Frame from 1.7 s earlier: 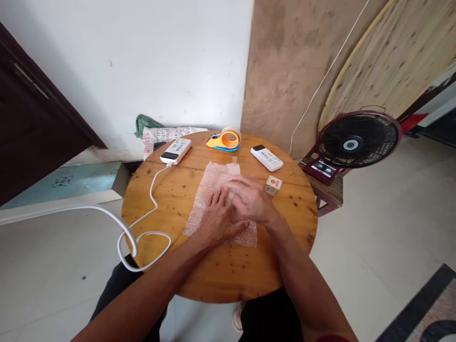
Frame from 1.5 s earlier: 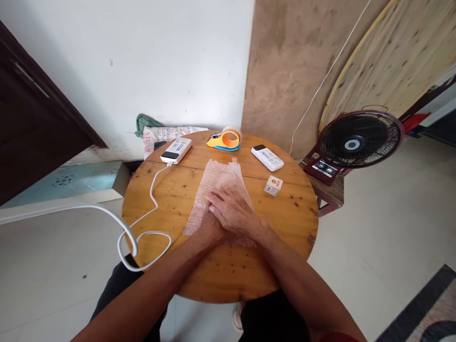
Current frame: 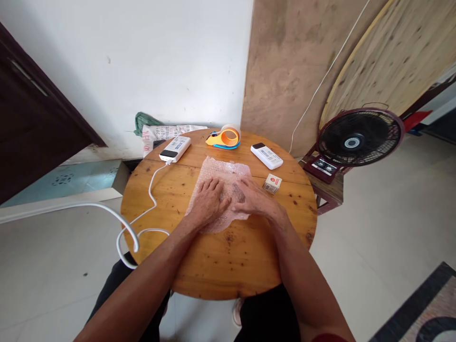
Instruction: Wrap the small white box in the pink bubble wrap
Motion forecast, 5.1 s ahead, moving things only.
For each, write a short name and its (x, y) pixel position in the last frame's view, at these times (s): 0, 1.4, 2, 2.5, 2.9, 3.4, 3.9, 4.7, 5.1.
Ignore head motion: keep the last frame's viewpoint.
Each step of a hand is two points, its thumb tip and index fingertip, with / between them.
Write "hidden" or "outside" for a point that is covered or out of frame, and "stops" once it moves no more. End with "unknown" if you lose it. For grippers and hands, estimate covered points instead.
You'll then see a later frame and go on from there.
left hand: (229, 198)/(224, 182) (231, 200)/(233, 188) (236, 212)/(236, 194) (243, 229)/(246, 205) (245, 222)/(239, 213) (244, 224)/(242, 207) (247, 228)/(249, 201) stops
right hand: (234, 207)/(234, 188) (243, 216)/(237, 190) (243, 201)/(239, 190) (246, 199)/(239, 190) (247, 194)/(240, 191) (247, 193)/(241, 190) (248, 190)/(241, 190) (250, 185)/(239, 179) (250, 183)/(239, 179)

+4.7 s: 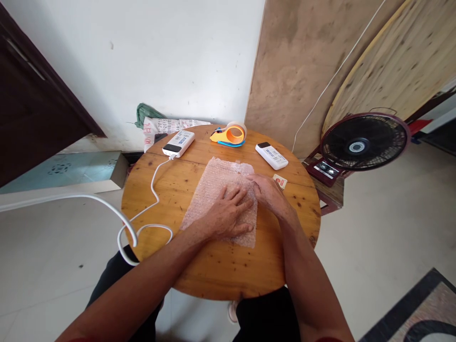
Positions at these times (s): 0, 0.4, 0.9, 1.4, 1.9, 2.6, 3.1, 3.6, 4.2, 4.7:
small white box: (280, 182) (280, 182) (280, 182) (273, 180) (229, 199) (240, 185) (229, 196) stops
left hand: (252, 229)/(254, 201) (252, 229)/(254, 202) (252, 228)/(254, 203) (252, 228)/(253, 203) (250, 227)/(251, 201) (220, 194)/(228, 191) (212, 189)/(222, 188) stops
right hand: (256, 185)/(244, 178) (256, 183)/(245, 178) (268, 178)/(265, 167) (272, 182)/(274, 177) (231, 200)/(223, 191) (241, 184)/(237, 178) (230, 205)/(226, 186) (229, 204)/(231, 191) (227, 208)/(231, 192) (228, 208)/(230, 192)

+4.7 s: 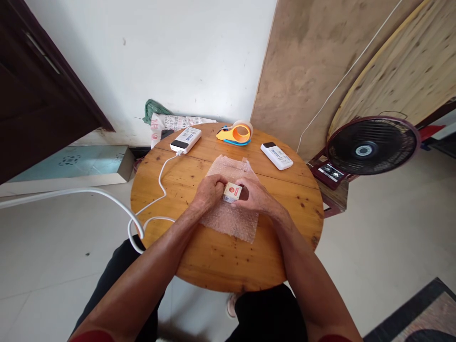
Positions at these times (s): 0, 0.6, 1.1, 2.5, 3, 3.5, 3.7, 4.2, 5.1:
small white box: (232, 193) (232, 193) (244, 197) stops
pink bubble wrap sheet: (229, 198) (229, 198) (229, 198) (229, 198) (234, 193) (237, 186) (237, 185) (235, 185) (235, 192)
left hand: (219, 187)/(229, 186) (220, 186)/(229, 187) (219, 184)/(225, 184) (214, 234)/(222, 222) (220, 222)/(218, 229) (229, 190)/(230, 193) (231, 184)/(232, 187) (230, 187)/(230, 174) (229, 194)/(231, 195)
right hand: (233, 205)/(235, 190) (234, 205)/(234, 189) (255, 194)/(245, 184) (257, 191)/(251, 191) (257, 191)/(249, 188) (250, 186)/(246, 182) (243, 193)/(244, 186) (245, 187)/(245, 189) (245, 195)/(247, 198)

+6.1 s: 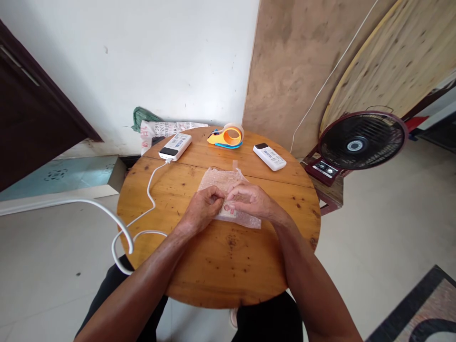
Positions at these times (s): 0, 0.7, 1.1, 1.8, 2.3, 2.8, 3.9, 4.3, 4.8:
pink bubble wrap sheet: (228, 199) (227, 199) (226, 198) (227, 198) (234, 198) (236, 198) (240, 197) stops
left hand: (221, 200)/(224, 201) (205, 201)/(211, 194) (204, 202)/(193, 188) (214, 201)/(208, 206) (223, 206)/(222, 208) (224, 215)/(225, 217) (224, 211)/(229, 215) (224, 211)/(230, 213) (227, 213)/(234, 212)
right hand: (229, 206)/(228, 203) (228, 208)/(225, 206) (229, 208)/(225, 207) (229, 207)/(218, 206) (228, 206)/(224, 198) (232, 207)/(230, 202) (246, 189)/(240, 191) (242, 192)/(239, 194) (248, 208)/(252, 215)

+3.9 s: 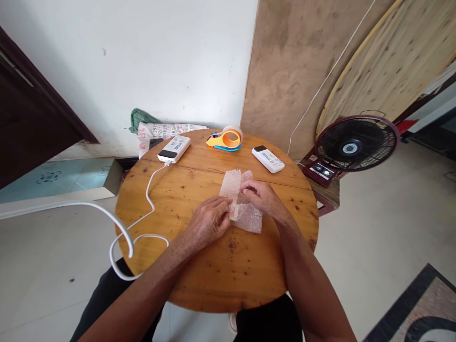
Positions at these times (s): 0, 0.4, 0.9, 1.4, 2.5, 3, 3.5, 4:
pink bubble wrap sheet: (240, 199) (241, 201) (240, 200) (233, 198) (225, 197) stops
right hand: (246, 192)/(240, 193) (243, 195)/(239, 197) (249, 211)/(252, 218) (247, 210)/(250, 214) (236, 204)/(242, 190) (241, 224)/(242, 202) (238, 220)/(235, 200) (236, 220)/(234, 200)

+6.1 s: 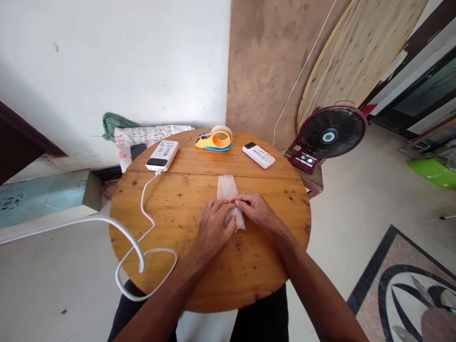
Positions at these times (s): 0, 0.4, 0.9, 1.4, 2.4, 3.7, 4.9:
pink bubble wrap sheet: (229, 200) (231, 201) (231, 200) (233, 200) (236, 217) (236, 223) (235, 226)
left hand: (231, 216)/(237, 208) (231, 216)/(236, 210) (231, 216)/(237, 212) (231, 217)/(236, 211) (231, 217)/(232, 210) (230, 219)/(232, 215) (226, 220)/(231, 220)
right hand: (237, 202)/(230, 204) (234, 188)/(237, 186) (229, 186)/(230, 186) (233, 189)/(232, 186) (242, 218)/(235, 217) (246, 228)/(236, 229) (245, 233)/(235, 231)

